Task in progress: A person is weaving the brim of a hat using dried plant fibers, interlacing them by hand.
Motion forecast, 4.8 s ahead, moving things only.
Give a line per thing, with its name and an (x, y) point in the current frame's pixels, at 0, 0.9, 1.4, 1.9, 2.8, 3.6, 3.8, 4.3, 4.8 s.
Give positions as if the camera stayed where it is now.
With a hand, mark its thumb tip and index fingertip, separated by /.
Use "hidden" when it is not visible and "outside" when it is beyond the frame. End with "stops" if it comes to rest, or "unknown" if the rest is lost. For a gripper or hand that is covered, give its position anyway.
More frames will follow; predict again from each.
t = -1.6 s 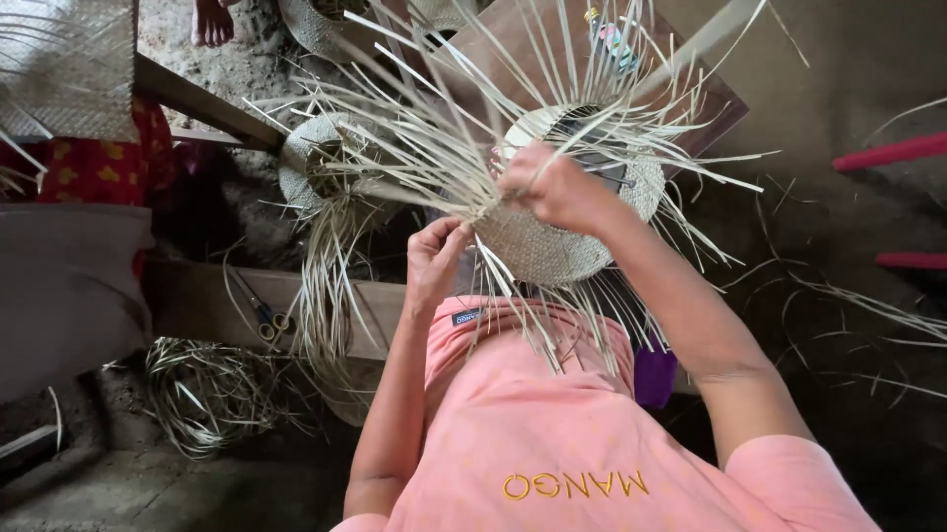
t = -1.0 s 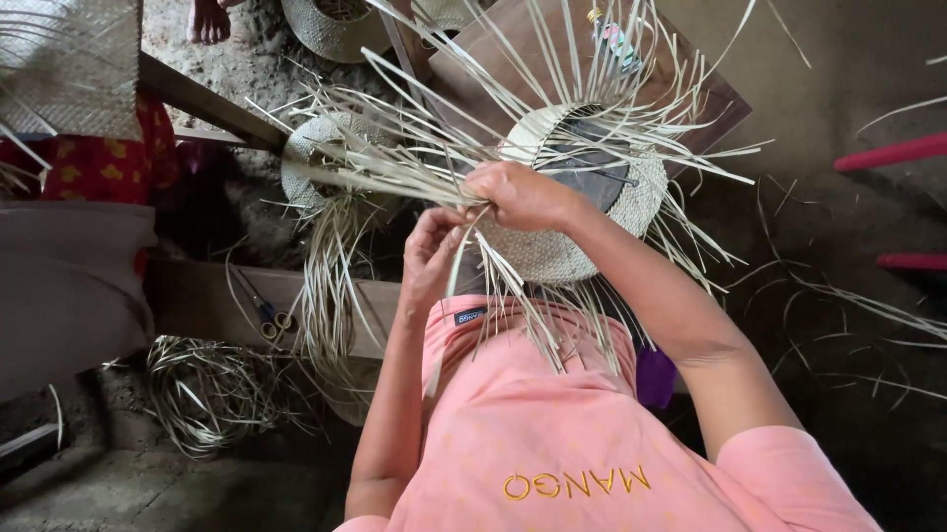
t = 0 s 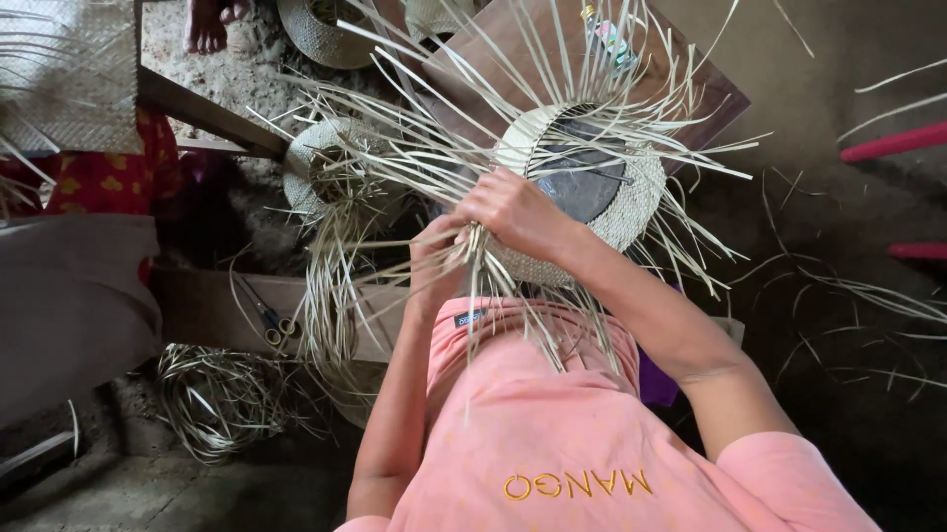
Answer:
left hand: (470, 224)/(473, 218) (475, 230)/(480, 223) (493, 224)/(492, 220) (475, 209)/(484, 211) (496, 222)/(499, 228) (485, 201)/(489, 202) (482, 204)/(491, 203) (488, 203)/(488, 214) (490, 200)/(494, 205)
right hand: (466, 212)/(466, 220) (465, 215)/(464, 213) (477, 204)/(473, 211) (501, 218)/(489, 221) (489, 208)/(479, 204) (510, 216)/(503, 207) (508, 218)/(502, 212) (467, 182)/(465, 180) (487, 205)/(492, 186)

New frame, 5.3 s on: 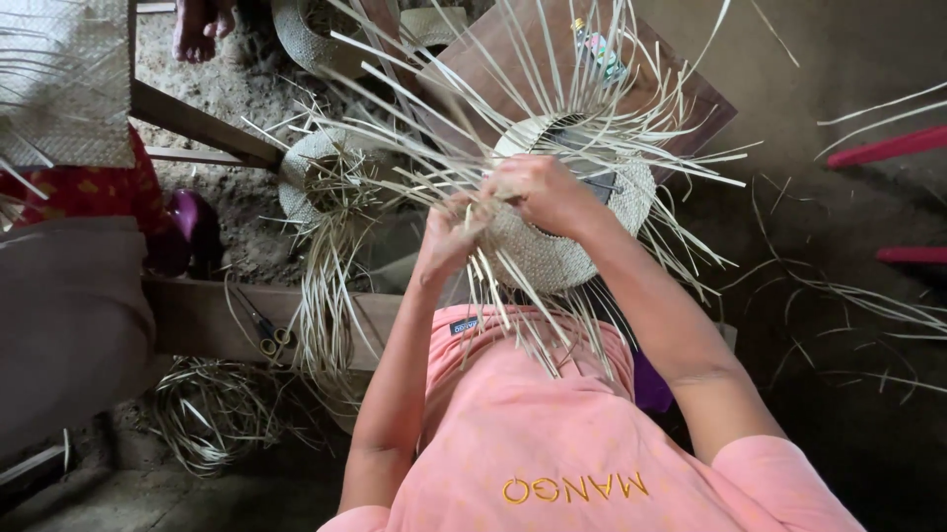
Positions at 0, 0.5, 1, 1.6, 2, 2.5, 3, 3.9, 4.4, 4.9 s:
left hand: (499, 219)/(498, 216) (494, 204)/(498, 204) (494, 205)/(499, 206) (500, 202)/(502, 200) (513, 186)/(517, 192) (517, 191)/(515, 202) (508, 183)/(509, 176) (520, 185)/(515, 182) (533, 198)/(523, 189) (518, 181)/(515, 186)
right hand: (504, 197)/(491, 200) (526, 198)/(510, 206) (498, 198)/(503, 194) (500, 185)/(500, 174) (513, 188)/(505, 193) (516, 195)/(522, 194) (502, 178)/(511, 178) (541, 194)/(540, 223) (529, 175)/(527, 194) (529, 176)/(520, 171)

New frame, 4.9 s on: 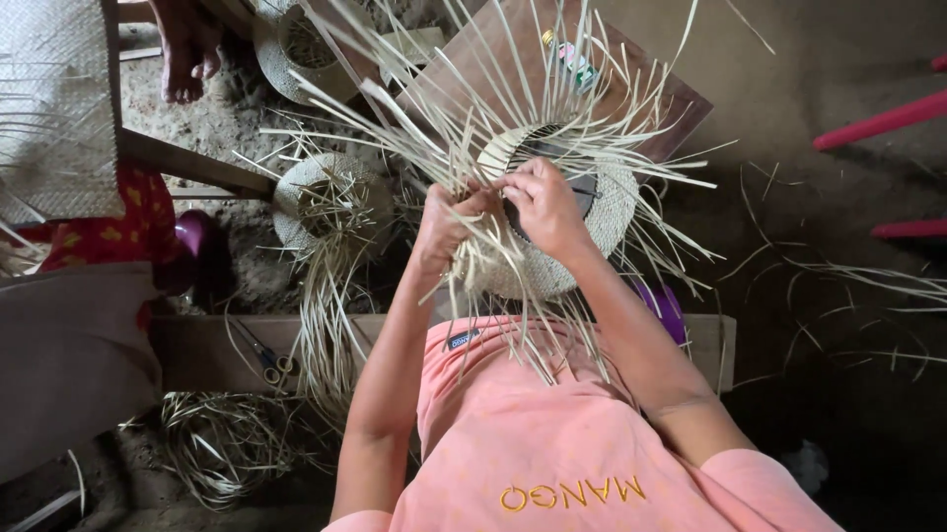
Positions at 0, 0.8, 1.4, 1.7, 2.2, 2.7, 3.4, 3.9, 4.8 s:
left hand: (496, 195)/(493, 200) (480, 211)/(481, 208) (438, 228)/(431, 252) (451, 243)/(449, 258) (440, 251)/(445, 251) (444, 249)/(451, 251) (439, 256)/(449, 264) (432, 256)/(434, 245) (443, 249)/(447, 242)
right hand: (508, 189)/(499, 184) (445, 234)/(437, 241) (444, 328)/(425, 307) (452, 328)/(417, 339) (454, 241)/(452, 242) (490, 195)/(494, 193) (451, 232)/(452, 231) (453, 228)/(445, 229) (439, 226)/(445, 231)

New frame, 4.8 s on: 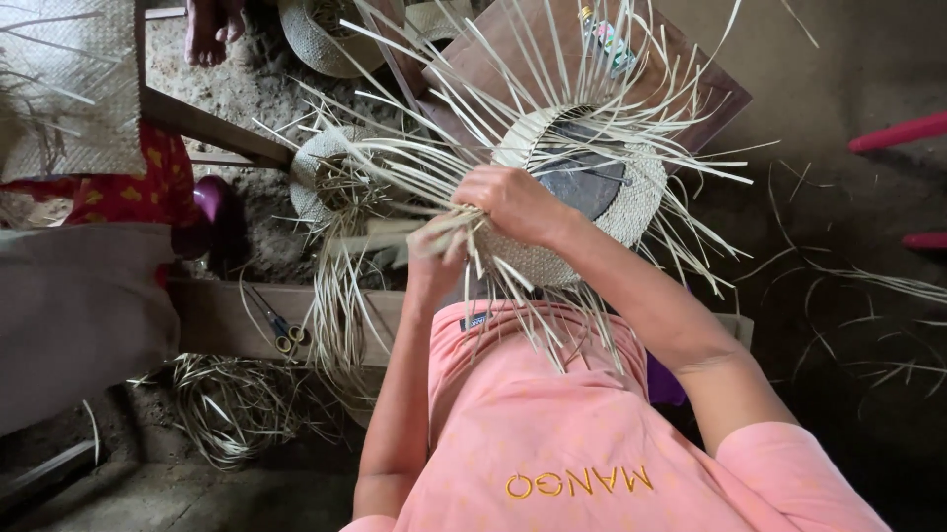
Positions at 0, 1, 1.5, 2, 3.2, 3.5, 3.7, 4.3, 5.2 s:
left hand: (464, 231)/(469, 223) (480, 216)/(485, 232) (474, 216)/(480, 231) (481, 212)/(485, 217) (493, 208)/(492, 210) (489, 201)/(497, 201) (500, 201)/(503, 196) (502, 192)/(501, 203) (498, 193)/(504, 197)
right hand: (461, 207)/(467, 212) (484, 216)/(491, 221) (485, 204)/(487, 207) (488, 203)/(488, 195) (490, 193)/(498, 194) (504, 204)/(504, 199) (500, 202)/(496, 200) (508, 183)/(506, 186) (512, 199)/(512, 200)

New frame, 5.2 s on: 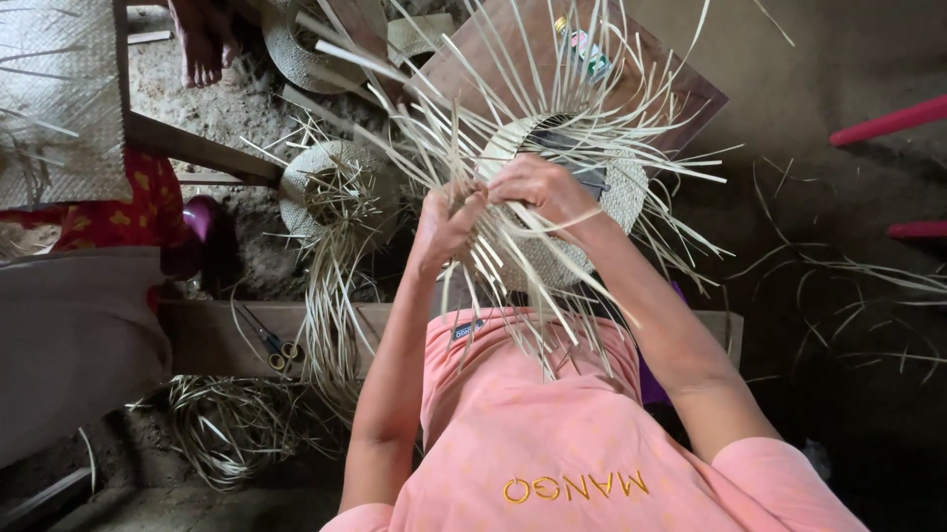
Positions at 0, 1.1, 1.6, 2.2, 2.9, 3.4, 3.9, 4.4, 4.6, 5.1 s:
left hand: (481, 202)/(487, 206) (495, 184)/(496, 194) (504, 171)/(496, 184) (505, 193)/(500, 178) (502, 183)/(498, 181) (504, 169)/(493, 180) (505, 174)/(496, 184) (412, 179)/(459, 192) (495, 192)/(487, 190) (513, 200)/(502, 208)
right hand: (496, 207)/(497, 208) (497, 186)/(504, 187) (497, 160)/(506, 167) (488, 168)/(496, 163) (516, 167)/(526, 171) (500, 162)/(515, 141) (488, 295)/(491, 290) (513, 278)/(503, 286) (579, 198)/(585, 191) (602, 170)/(567, 183)

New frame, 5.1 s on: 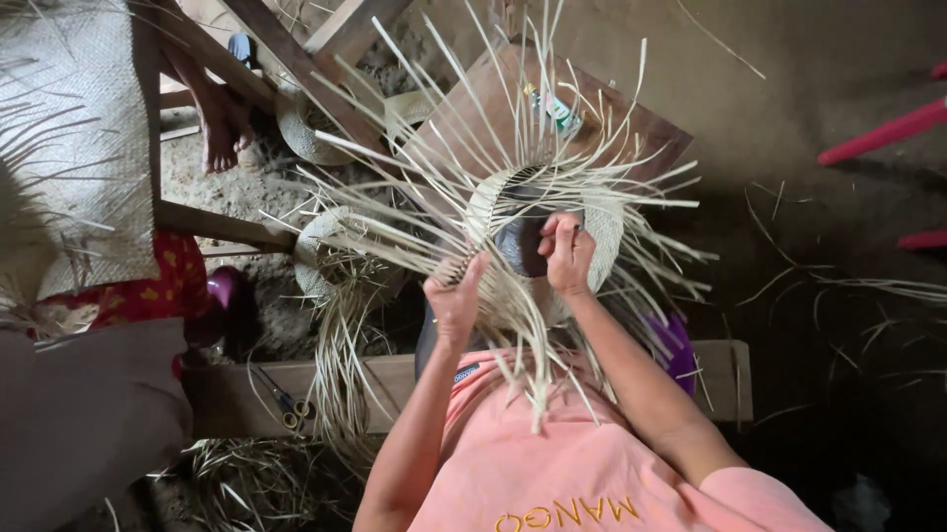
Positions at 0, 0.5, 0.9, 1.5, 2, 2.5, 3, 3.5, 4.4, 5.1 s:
partly woven straw hat: (537, 244) (548, 245) (547, 242) (539, 245) (536, 242) (526, 250) (519, 249) (525, 244) stops
left hand: (491, 251)/(481, 259) (496, 243)/(484, 252) (481, 239)/(469, 246) (330, 186)/(343, 177) (460, 265)/(450, 268) (329, 294)/(338, 297) (350, 330)/(350, 325) (363, 334)/(363, 333) (327, 343)/(323, 348) (351, 353)/(338, 359)
right hand: (570, 217)/(542, 231) (583, 223)/(554, 232) (552, 256)/(550, 266) (477, 383)/(482, 388) (503, 385)/(487, 379) (520, 354)/(509, 355) (513, 341)/(506, 344) stops

